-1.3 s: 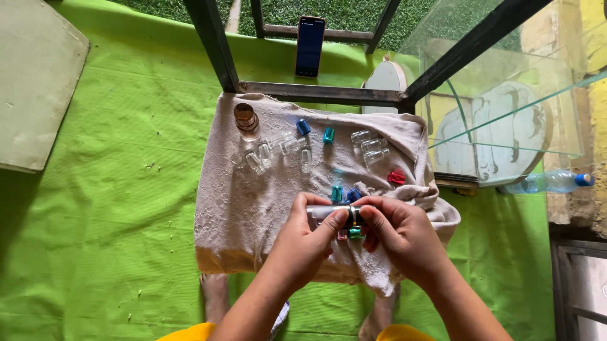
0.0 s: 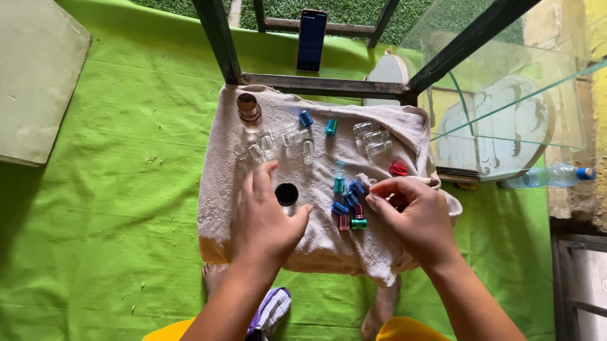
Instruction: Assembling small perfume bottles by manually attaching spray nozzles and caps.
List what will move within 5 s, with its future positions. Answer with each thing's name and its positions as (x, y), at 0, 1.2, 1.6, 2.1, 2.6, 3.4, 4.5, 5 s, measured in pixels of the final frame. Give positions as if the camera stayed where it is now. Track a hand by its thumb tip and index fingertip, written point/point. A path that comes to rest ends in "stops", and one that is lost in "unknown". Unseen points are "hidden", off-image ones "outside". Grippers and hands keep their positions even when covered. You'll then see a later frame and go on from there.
left hand: (306, 213)/(274, 166) (349, 224)/(352, 224) (348, 222)/(344, 218) (352, 209)/(359, 216) (350, 195)/(352, 225) (364, 197)/(362, 226) (359, 205)/(359, 204) (352, 199)/(360, 217)
right hand: (370, 199)/(372, 188) (377, 212)/(375, 188) (399, 203)/(390, 208) (367, 230)/(363, 217) (365, 226)/(354, 220) (365, 237)/(369, 218) (380, 222)/(378, 213) (372, 226)/(368, 218)

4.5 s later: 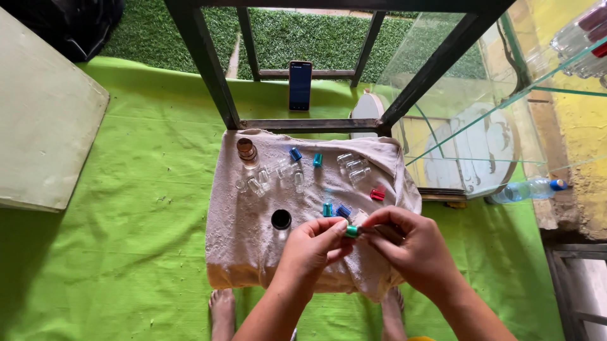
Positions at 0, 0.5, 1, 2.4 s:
left hand: (345, 224)/(346, 223) (337, 219)/(347, 235) (351, 233)/(350, 230) (355, 247)/(362, 235)
right hand: (362, 237)/(361, 229) (355, 240)/(352, 234) (365, 253)/(354, 235) (359, 246)/(353, 248)

